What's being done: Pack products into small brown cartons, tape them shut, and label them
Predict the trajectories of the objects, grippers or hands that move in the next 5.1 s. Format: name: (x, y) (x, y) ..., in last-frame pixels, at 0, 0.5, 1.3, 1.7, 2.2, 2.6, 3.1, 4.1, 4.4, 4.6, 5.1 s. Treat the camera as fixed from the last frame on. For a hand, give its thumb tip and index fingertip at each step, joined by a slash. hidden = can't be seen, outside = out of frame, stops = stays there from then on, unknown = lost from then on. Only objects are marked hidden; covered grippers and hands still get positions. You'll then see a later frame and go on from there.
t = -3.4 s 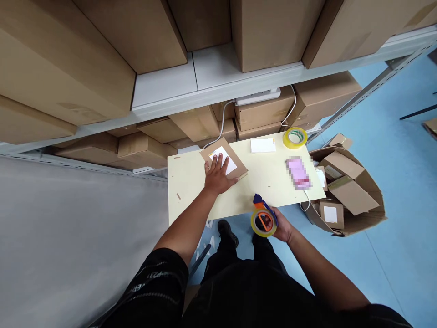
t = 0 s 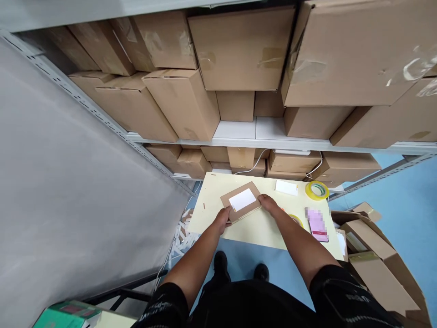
small brown carton: (241, 200) (246, 209) (244, 205) (244, 206) stops
white adhesive label: (286, 187) (286, 187) (286, 187) (286, 187) (286, 187) (286, 187) (286, 187) (282, 183) (300, 184) (303, 186) (302, 190)
left hand: (231, 205)/(232, 208) (231, 193)/(232, 200) (229, 207)/(224, 197) (229, 207)/(224, 197) (229, 207)/(226, 196) (221, 191)/(225, 196) (220, 189)/(220, 194) (227, 183)/(226, 185) (255, 171)/(255, 172) (281, 182)/(281, 183) (290, 189)/(295, 183)

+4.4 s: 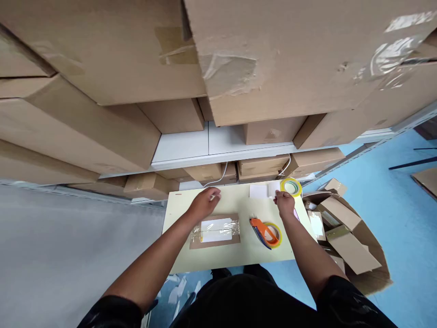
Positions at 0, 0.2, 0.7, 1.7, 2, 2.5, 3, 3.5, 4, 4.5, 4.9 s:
white adhesive label: (274, 189) (277, 191) (277, 193) (268, 193) (228, 217) (194, 249) (187, 261) (190, 257) (179, 268) (173, 274) (179, 253)
left hand: (219, 195)/(221, 194) (253, 197)/(253, 196) (265, 196)/(270, 186) (259, 195)/(263, 195) (219, 227)/(223, 227) (164, 266)/(179, 257) (136, 280)/(157, 268) (143, 273)/(158, 267) (152, 274)/(168, 267) (162, 270)/(172, 267) (153, 262)/(156, 263)
right hand: (275, 189)/(277, 196) (279, 192)/(282, 198) (282, 195)/(285, 201) (272, 213)/(269, 213) (223, 243)/(224, 241) (201, 245)/(211, 234) (198, 257)/(208, 244) (199, 252)/(208, 242) (179, 265)/(187, 255) (167, 269)/(172, 270) (192, 247)/(195, 247)

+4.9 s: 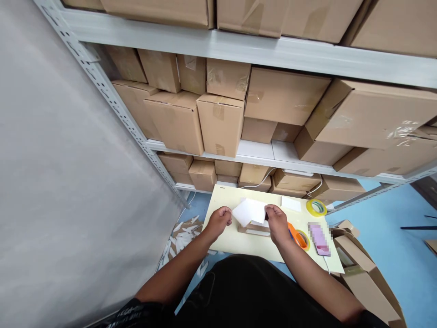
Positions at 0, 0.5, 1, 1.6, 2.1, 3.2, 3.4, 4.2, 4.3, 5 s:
white adhesive label: (249, 212) (251, 211) (248, 211) (256, 215) (274, 218) (268, 214) (267, 211) (261, 216) stops
left hand: (232, 212)/(231, 215) (184, 225)/(184, 228) (169, 229)/(165, 230) (257, 234)/(252, 232) (269, 221)/(268, 226) (266, 213)/(263, 218) (258, 211)/(255, 218) (250, 220)/(248, 225) (249, 221)/(248, 225) (249, 221)/(250, 209)
right hand: (266, 206)/(264, 210) (257, 208)/(257, 210) (255, 208)/(256, 212) (263, 212)/(265, 214) (284, 215)/(281, 221) (271, 222)/(272, 224) (278, 219)/(279, 223) (274, 220)/(273, 222) (274, 220)/(273, 222) (271, 224)/(272, 212)

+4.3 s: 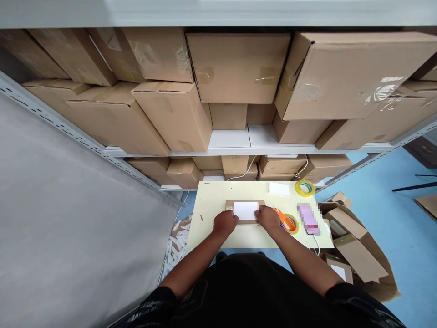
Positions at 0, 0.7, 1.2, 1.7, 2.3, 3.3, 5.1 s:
small brown carton: (245, 212) (243, 212) (239, 210) (262, 201) (350, 228) (388, 235) hidden
white adhesive label: (246, 210) (244, 211) (241, 207) (275, 204) (386, 238) (418, 239) hidden
left hand: (234, 216)/(233, 221) (233, 217)/(234, 204) (228, 217)/(227, 210) (253, 210)/(248, 197) (362, 234)/(352, 218) (401, 221)/(389, 210) (222, 253)/(222, 246)
right hand: (259, 212)/(260, 213) (256, 217)/(257, 204) (256, 219)/(257, 216) (292, 224)/(292, 220) (410, 269)/(400, 262) outside unknown

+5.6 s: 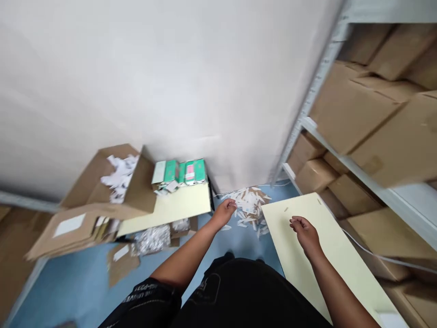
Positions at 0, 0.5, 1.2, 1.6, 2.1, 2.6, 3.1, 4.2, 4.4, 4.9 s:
green product box: (171, 171) (171, 171) (171, 171) (170, 170) (169, 176) (170, 176) (185, 178) (295, 244) (314, 253) (332, 235)
left hand: (236, 206)/(236, 204) (184, 209)/(178, 203) (174, 183)/(169, 176) (176, 181)/(169, 176) (173, 186)/(165, 179) (168, 183)/(164, 182) (172, 182)/(176, 177) (293, 257)/(295, 238) (313, 268)/(313, 245) (335, 248)/(327, 230)

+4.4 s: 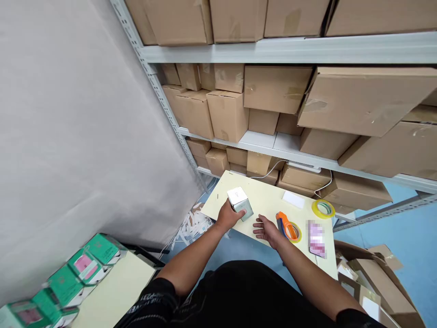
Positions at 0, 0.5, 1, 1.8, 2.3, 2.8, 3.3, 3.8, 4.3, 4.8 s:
green product box: (240, 203) (247, 186) (251, 188) (251, 184) (250, 186) (250, 187) (250, 187) (254, 188) (254, 192) (248, 190)
white bottle: hidden hidden hidden hidden hidden hidden (250, 186) (254, 185) (255, 178) (248, 159)
left hand: (245, 211)/(237, 200) (252, 190)/(244, 185) (255, 194)/(247, 188) (249, 175)/(246, 177) (249, 186)/(248, 182) (243, 184)/(248, 181) (243, 186)/(248, 186) (254, 192)/(251, 186) (254, 184)/(252, 178) (241, 154)/(245, 148)
right hand: (259, 214)/(256, 220) (264, 218)/(265, 219) (262, 208)/(263, 210) (254, 190)/(256, 193) (249, 189)/(255, 190) (248, 188)/(255, 190) (258, 189)/(257, 191) (253, 198)/(254, 191) (250, 195)/(253, 185) (255, 195)/(258, 186)

